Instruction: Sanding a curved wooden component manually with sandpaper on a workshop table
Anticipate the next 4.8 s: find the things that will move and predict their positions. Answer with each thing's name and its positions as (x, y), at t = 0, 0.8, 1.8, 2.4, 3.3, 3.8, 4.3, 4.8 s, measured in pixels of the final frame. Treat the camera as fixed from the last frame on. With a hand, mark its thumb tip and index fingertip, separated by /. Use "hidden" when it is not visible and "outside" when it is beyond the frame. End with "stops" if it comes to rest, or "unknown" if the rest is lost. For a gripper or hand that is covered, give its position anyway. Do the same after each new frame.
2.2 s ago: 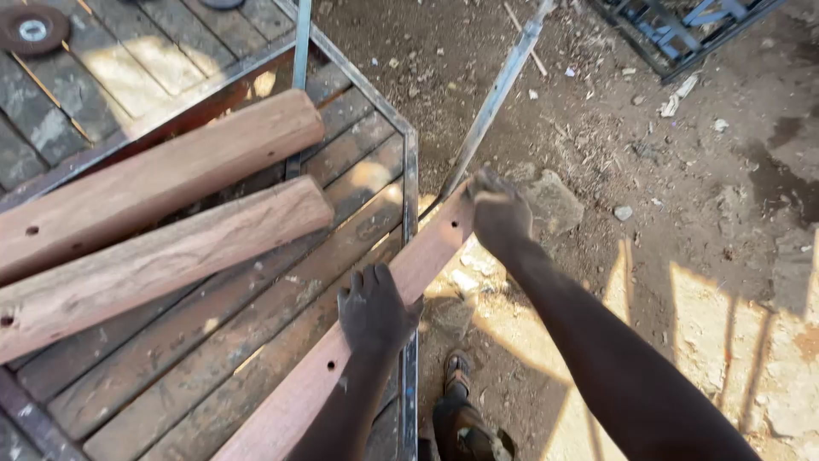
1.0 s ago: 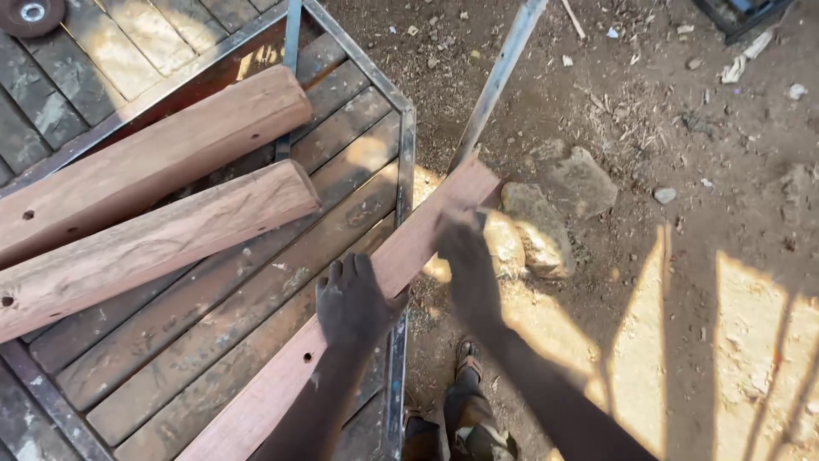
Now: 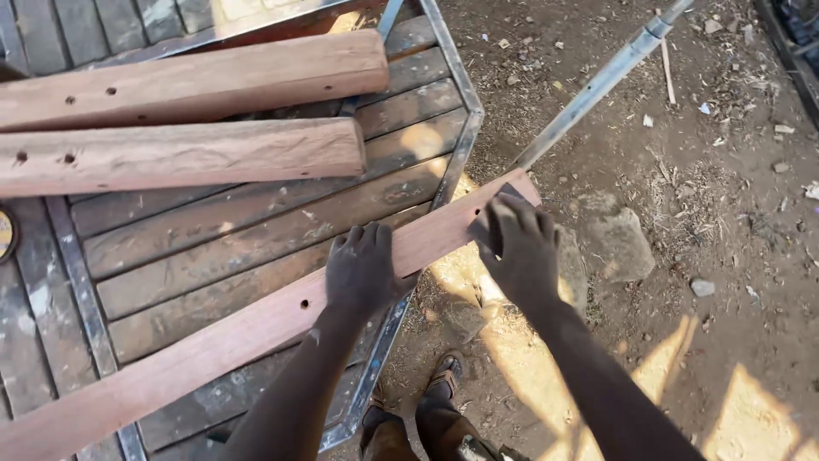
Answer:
curved wooden piece with drilled holes: (166, 374) (154, 374) (34, 426) (62, 410) (87, 402) (75, 407) (73, 409) (68, 407)
dark sandpaper piece: (499, 215) (464, 251) (377, 299) (408, 307) (421, 337) (494, 325) (577, 280) (556, 262)
left hand: (419, 281)/(385, 239) (424, 290)/(396, 244) (262, 367)/(233, 317) (247, 370)/(245, 321) (316, 365)/(315, 307) (300, 363)/(303, 311) (302, 362)/(308, 312) (278, 368)/(282, 309)
right hand: (483, 246)/(494, 204) (455, 290)/(454, 247) (344, 321)/(349, 281) (387, 343)/(377, 313) (408, 375)/(395, 338) (467, 346)/(474, 318) (568, 293)/(557, 296) (530, 281)/(539, 238)

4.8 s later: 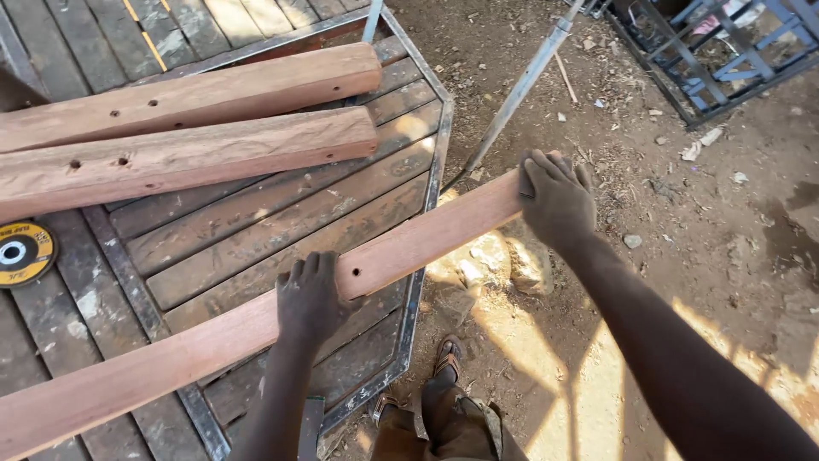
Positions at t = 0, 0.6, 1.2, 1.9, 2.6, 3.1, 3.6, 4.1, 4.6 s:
curved wooden piece with drilled holes: (166, 365) (143, 381) (70, 406) (84, 403) (118, 383) (139, 382) stops
dark sandpaper piece: (537, 175) (518, 183) (89, 379) (337, 270) (462, 225) (454, 237) (436, 247) (423, 258) (373, 282)
left hand: (339, 309)/(333, 261) (217, 379)/(154, 334) (101, 430)/(14, 394) (95, 437)/(17, 407) (151, 411)/(84, 373) (219, 373)/(200, 329) (222, 371)/(200, 330) (222, 370)/(200, 333) (245, 367)/(202, 332)
right hand: (522, 194)/(521, 163) (502, 185)/(497, 187) (52, 392)/(72, 376) (340, 285)/(307, 279) (458, 237)/(442, 219) (440, 264)/(441, 243) (427, 279)/(425, 258) (415, 290)/(408, 272) (364, 320)/(365, 298)

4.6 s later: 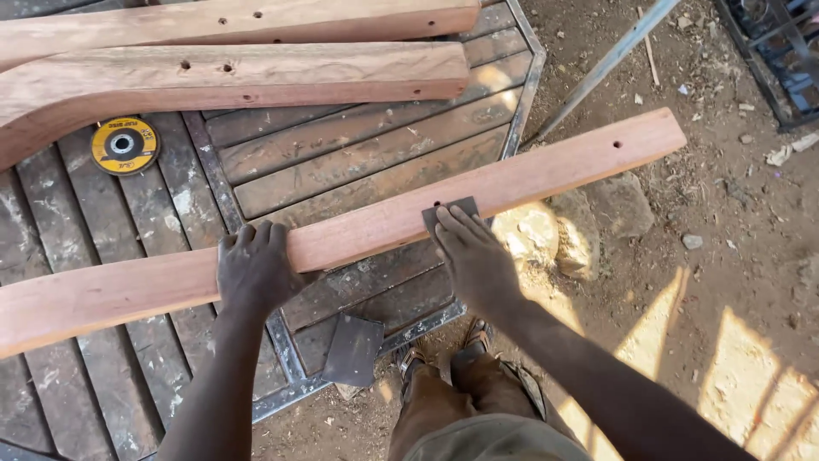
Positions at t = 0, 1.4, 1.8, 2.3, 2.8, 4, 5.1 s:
curved wooden piece with drilled holes: (224, 273) (230, 277) (229, 275) (221, 275) (189, 281) (223, 278) (228, 272)
dark sandpaper piece: (449, 216) (498, 199) (606, 158) (373, 212) (532, 157) (304, 224) (431, 206)
left hand: (319, 278)/(283, 239) (305, 279)/(282, 244) (309, 277)/(283, 238) (298, 279)/(279, 240) (201, 260)/(157, 259) (195, 249)/(155, 260) (187, 249)/(154, 259)
right hand: (436, 251)/(438, 231) (489, 230)/(482, 214) (572, 199)/(574, 167) (371, 248)/(358, 227) (513, 185)/(517, 163) (316, 252)/(291, 233) (462, 232)/(422, 221)

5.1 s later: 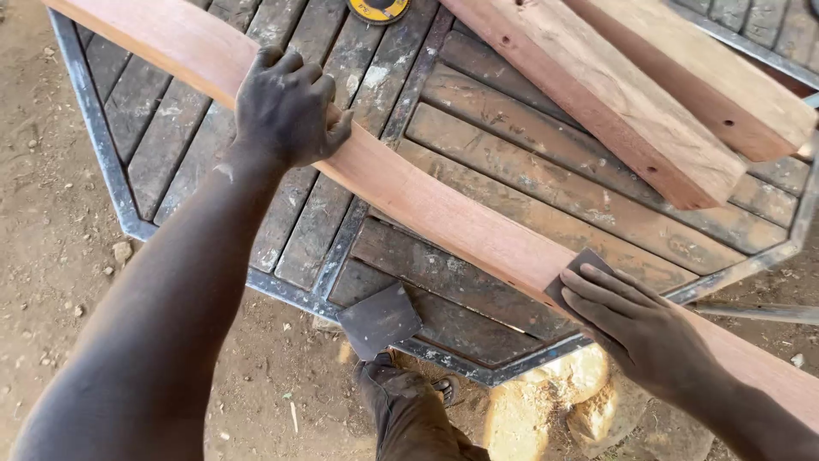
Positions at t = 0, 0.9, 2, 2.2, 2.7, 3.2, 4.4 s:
curved wooden piece with drilled holes: (358, 160) (339, 146) (316, 132) (321, 140) (312, 129) stops
dark sandpaper piece: (582, 282) (367, 168) (312, 110) (308, 109) (282, 90) (327, 128) (435, 207)
left hand: (352, 112)/(322, 95) (333, 97)/(319, 95) outside/(218, 5) outside/(218, 2) outside/(219, 3) outside/(218, 16) outside/(220, 23)
right hand: (583, 331)/(560, 286) (372, 210)/(351, 175) (322, 146)/(295, 118) (328, 151)/(290, 105) (304, 138)/(263, 97) (348, 180)/(306, 132) (441, 245)/(419, 218)

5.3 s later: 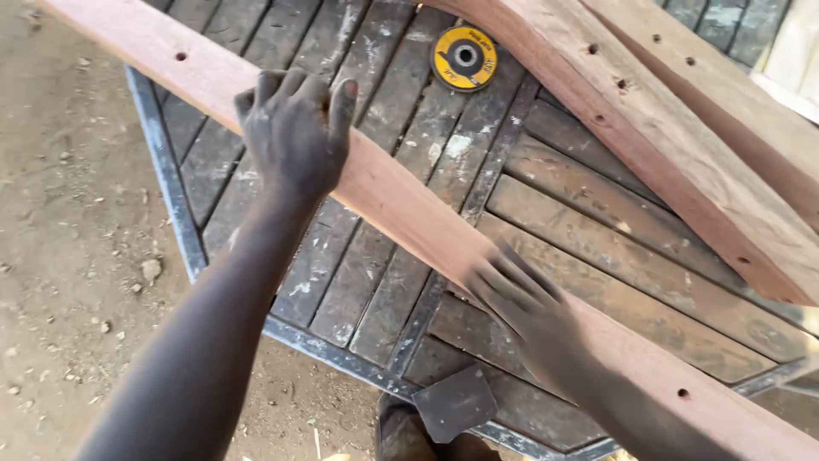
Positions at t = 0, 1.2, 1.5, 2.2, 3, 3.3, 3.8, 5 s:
curved wooden piece with drilled holes: (416, 218) (390, 176) (328, 148) (366, 188) (429, 227) (426, 229) stops
dark sandpaper piece: (495, 271) (411, 212) (249, 90) (329, 165) (553, 312) outside (506, 262) outside
left hand: (351, 81)/(331, 109) (242, 44)/(256, 53) (207, 7)/(238, 49) (204, 40)/(207, 52) (369, 232)/(401, 166) (391, 240)/(409, 187) (382, 239)/(410, 185) (384, 238)/(402, 180)
right hand: (494, 307)/(468, 278) (403, 259)/(392, 222) (247, 135)/(224, 93) (308, 186)/(310, 145) (521, 357)/(529, 320) outside (474, 286)/(488, 245) outside

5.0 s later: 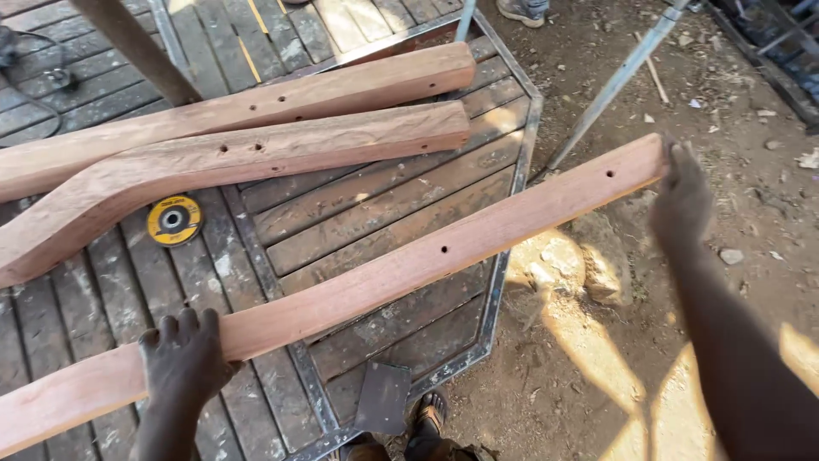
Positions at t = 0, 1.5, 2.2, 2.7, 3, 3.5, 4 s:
curved wooden piece with drilled holes: (256, 330) (296, 291) (329, 322) (342, 325) (338, 352) (324, 344) (316, 350)
dark sandpaper piece: (673, 160) (443, 343) (461, 321) (464, 375) (466, 357) (429, 328) (428, 328)
left hand: (240, 363)/(207, 324) (343, 318)/(332, 261) (372, 341)/(362, 292) (396, 335)/(386, 293) (400, 374)/(397, 325) (338, 365)/(342, 310) (158, 437)/(116, 382)
right hand: (672, 159)/(672, 149) (448, 349)/(437, 337) (475, 324)/(463, 314) (474, 378)/(465, 369) (485, 364)/(478, 349) (420, 365)/(426, 335) (432, 358)/(431, 314)

